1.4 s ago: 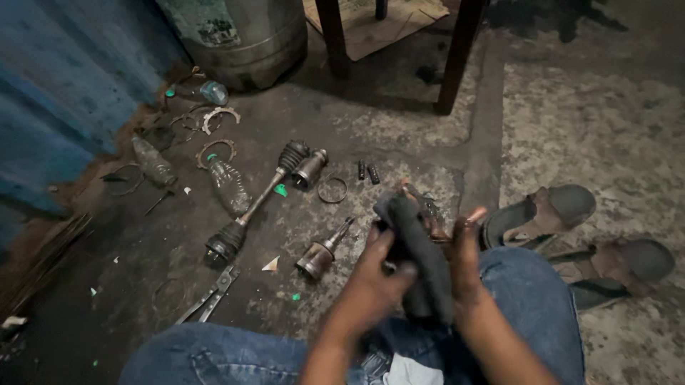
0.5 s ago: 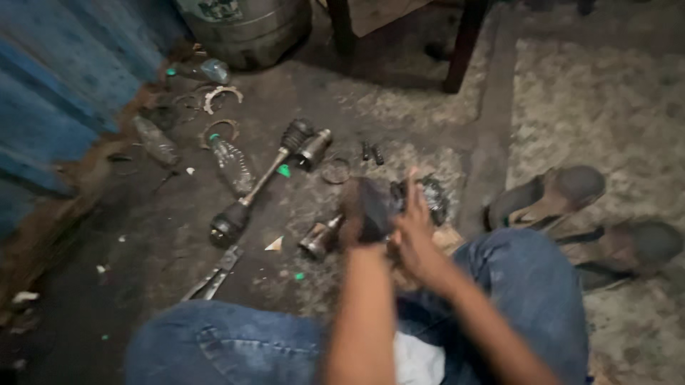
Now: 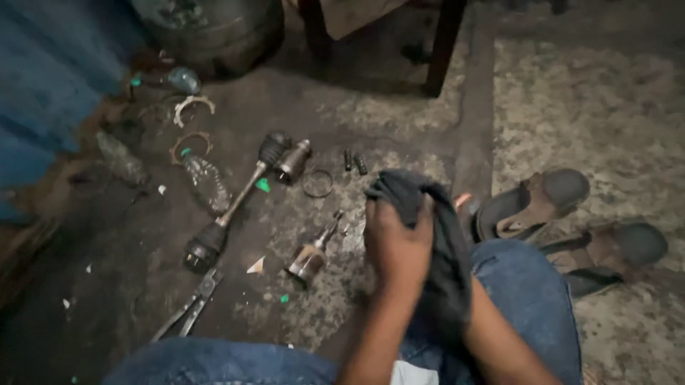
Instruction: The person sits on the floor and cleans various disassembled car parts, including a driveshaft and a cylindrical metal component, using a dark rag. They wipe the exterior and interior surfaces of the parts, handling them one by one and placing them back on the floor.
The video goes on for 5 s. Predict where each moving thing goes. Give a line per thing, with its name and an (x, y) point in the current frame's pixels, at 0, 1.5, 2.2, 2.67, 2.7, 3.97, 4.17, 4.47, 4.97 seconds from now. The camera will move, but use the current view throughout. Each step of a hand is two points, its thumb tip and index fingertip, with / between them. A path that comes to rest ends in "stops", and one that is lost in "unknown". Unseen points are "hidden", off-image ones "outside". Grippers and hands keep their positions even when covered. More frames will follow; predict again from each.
dark grey rag: (437, 251) (316, 244) (351, 222) (338, 252) (329, 253) (265, 296) (328, 358) (395, 289) (374, 274)
left hand: (431, 206)/(400, 196) (318, 199)/(321, 192) (316, 220)/(323, 207) (274, 210)/(262, 210) (278, 208)/(265, 214) (237, 78)/(277, 103) (422, 234)/(450, 204) outside (451, 325)/(415, 269)
right hand: (468, 194)/(402, 188) (350, 282)/(353, 228) (408, 237)/(395, 209) (416, 239)/(392, 200) (410, 244)/(386, 204) (320, 329)/(309, 315) (351, 278)/(336, 266) (378, 254)/(362, 237) (402, 251)/(379, 228)

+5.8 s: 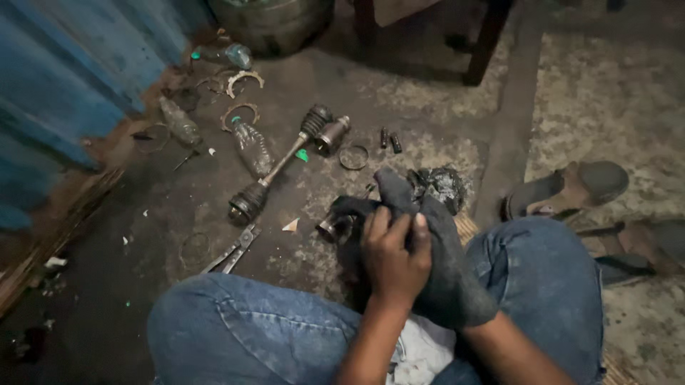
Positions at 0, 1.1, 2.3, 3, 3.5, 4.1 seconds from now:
dark grey rag: (428, 257) (368, 272) (385, 263) (357, 270) (366, 270) (359, 269)
left hand: (425, 216)/(411, 223) (314, 197)/(309, 192) (326, 201)/(334, 200) (335, 207)/(337, 209) (339, 207)/(334, 207) (332, 200)/(327, 197)
right hand: (422, 220)/(405, 207) (363, 264)/(373, 263) (404, 223)/(405, 221) (352, 295)/(363, 293) (364, 280)/(369, 280) (355, 265)/(361, 265)

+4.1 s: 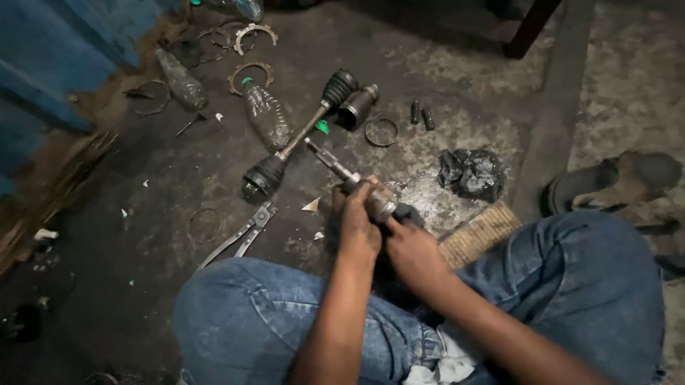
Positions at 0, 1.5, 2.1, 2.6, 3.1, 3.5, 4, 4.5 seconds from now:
dark grey rag: (394, 257) (411, 230) (399, 264) (436, 207) (437, 228) (429, 262) (442, 236) (422, 285)
metal CV joint cup with splined shaft: (375, 199) (357, 186) (397, 187) (410, 203) (417, 213) (428, 215) (424, 215) (417, 210)
left hand: (370, 181)/(363, 177) (331, 171)/(349, 165) (380, 191)/(385, 161) (393, 190)/(402, 173) (412, 199)/(417, 180) (425, 201)/(433, 183) (416, 197)/(423, 181) (408, 195)/(419, 174)
right hand: (390, 252)/(395, 253) (434, 235)/(407, 231) (411, 224)/(392, 230) (413, 231)/(405, 215) (418, 242)/(418, 220) (422, 234)/(430, 210) (418, 232)/(426, 212) (424, 275)/(414, 266)

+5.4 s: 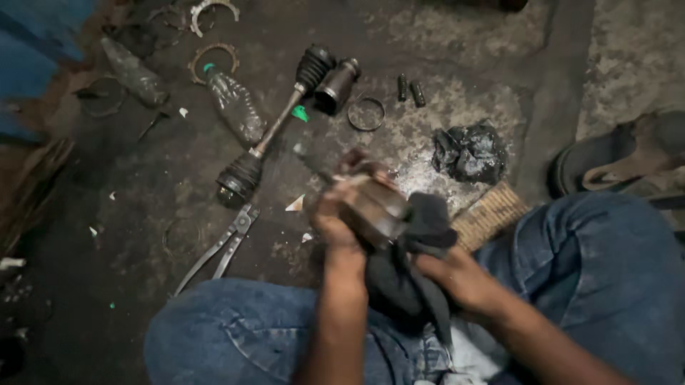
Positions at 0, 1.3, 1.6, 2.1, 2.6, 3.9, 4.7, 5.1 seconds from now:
dark grey rag: (412, 267) (446, 247) (428, 241) (403, 254) (396, 245) (415, 225) (422, 225) (416, 237)
metal CV joint cup with splined shaft: (371, 210) (335, 192) (343, 192) (370, 203) (367, 209) (376, 192) (362, 200) (351, 196)
left hand: (332, 188)/(360, 153) (295, 175)/(322, 148) (306, 176)/(330, 151) (359, 184)/(352, 173) (338, 187)/(349, 174) (329, 158)/(368, 151) (313, 163)/(349, 153) (307, 169)/(341, 158)
right hand: (420, 253)/(407, 248) (477, 259)/(469, 219) (445, 262)/(430, 247) (424, 275)/(422, 271) (406, 271)/(399, 280) (447, 225)/(446, 192) (470, 173)/(436, 176) (439, 247)/(438, 191)

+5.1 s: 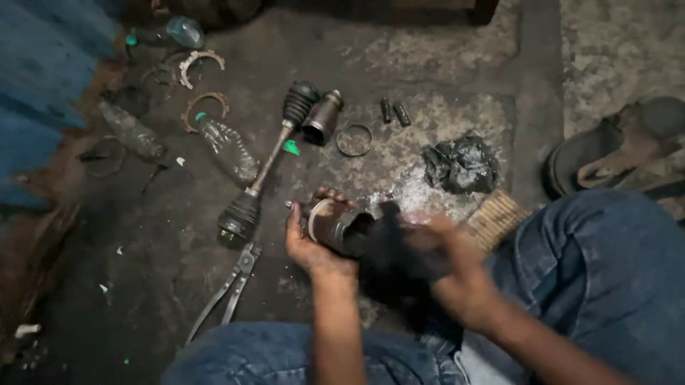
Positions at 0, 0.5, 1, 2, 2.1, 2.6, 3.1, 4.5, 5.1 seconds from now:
dark grey rag: (398, 262) (389, 272) (386, 284) (407, 238) (399, 260) (416, 236) (403, 256) (412, 278) (409, 257)
metal CV joint cup with splined shaft: (337, 226) (353, 231) (366, 231) (304, 233) (304, 233) (312, 230) (332, 231) (368, 242) (343, 229)
left hand: (292, 205)/(323, 191) (333, 202)/(327, 197) (354, 204)/(335, 194) (261, 218)/(270, 207) (262, 217)/(274, 203) (273, 218)/(294, 194) (298, 212)/(310, 202) (355, 209)/(343, 205) (308, 208)/(310, 199)
right hand: (422, 268)/(413, 215) (400, 269)/(384, 253) (398, 291)/(397, 292) (406, 264)/(400, 255) (395, 253)/(391, 251) (388, 238)/(384, 215) (399, 280)/(390, 267) (394, 269)/(398, 247) (422, 256)/(409, 256)

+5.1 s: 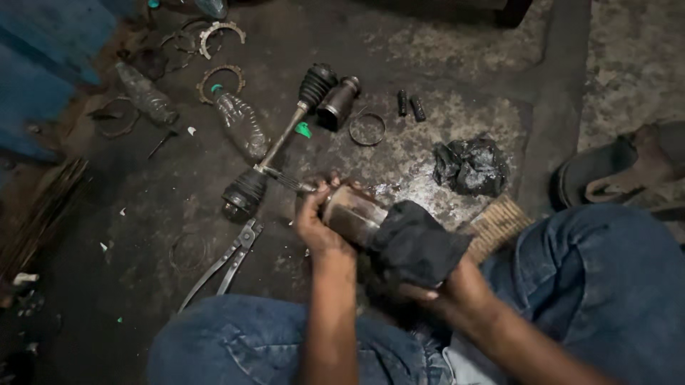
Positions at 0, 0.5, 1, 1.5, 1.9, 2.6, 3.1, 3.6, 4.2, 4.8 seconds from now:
dark grey rag: (415, 248) (470, 224) (422, 263) (395, 286) (447, 215) (429, 237) (418, 268) (430, 248) (460, 233) (401, 269)
metal CV joint cup with splined shaft: (352, 214) (325, 211) (336, 217) (394, 237) (383, 220) (390, 225) (394, 239) (379, 226) (339, 210) (349, 215)
left hand: (320, 189)/(323, 181) (279, 187)/(316, 181) (273, 195)/(326, 184) (339, 180)/(379, 189) (350, 178)/(368, 174) (370, 181)/(368, 180) (376, 197)/(380, 187) (357, 176)/(374, 188) (289, 179)/(337, 178) (303, 183)/(333, 183)
right hand: (429, 249)/(416, 248) (529, 238)/(499, 237) (434, 248)/(414, 248) (392, 264)/(379, 266) (410, 222)/(416, 195) (391, 238)/(396, 216) (398, 301)/(387, 285) (393, 267)/(387, 238) (481, 229)/(467, 219) (399, 300)/(378, 276)

